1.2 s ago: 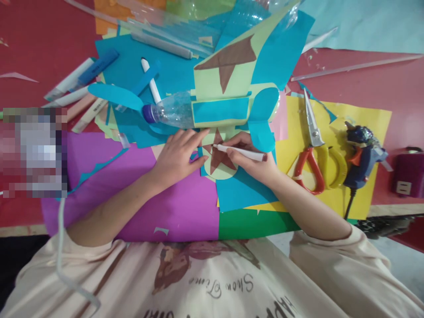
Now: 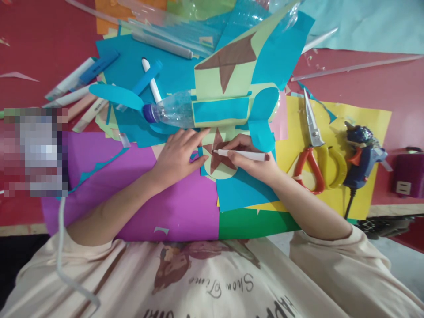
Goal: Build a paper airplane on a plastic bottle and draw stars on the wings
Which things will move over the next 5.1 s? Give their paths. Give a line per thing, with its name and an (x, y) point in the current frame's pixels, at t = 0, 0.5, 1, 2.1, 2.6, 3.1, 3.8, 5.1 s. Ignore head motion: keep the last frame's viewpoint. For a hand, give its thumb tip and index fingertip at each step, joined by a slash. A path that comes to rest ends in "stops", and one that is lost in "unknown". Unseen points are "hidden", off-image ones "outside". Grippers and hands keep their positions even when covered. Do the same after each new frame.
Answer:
plastic bottle airplane with star-decorated paper wings: (219, 110) (219, 110) (219, 110) (219, 110) (219, 110) (217, 105) (221, 95) (220, 120)
white marker with brown tip: (242, 155) (243, 151) (241, 151) (245, 155) (259, 157) (322, 170) (292, 112) (334, 113)
left hand: (204, 153)/(209, 133) (204, 153)/(209, 133) (204, 153)/(209, 134) (206, 153)/(209, 131) (175, 135)/(187, 127) (176, 127)/(167, 94) (197, 146)/(210, 129) (185, 153)/(206, 129)
right hand: (224, 152)/(226, 156) (225, 147)/(228, 154) (224, 148)/(223, 152) (229, 152)/(225, 155) (246, 151)/(234, 157) (352, 189)/(286, 148) (263, 121)/(283, 93) (311, 119)/(334, 86)

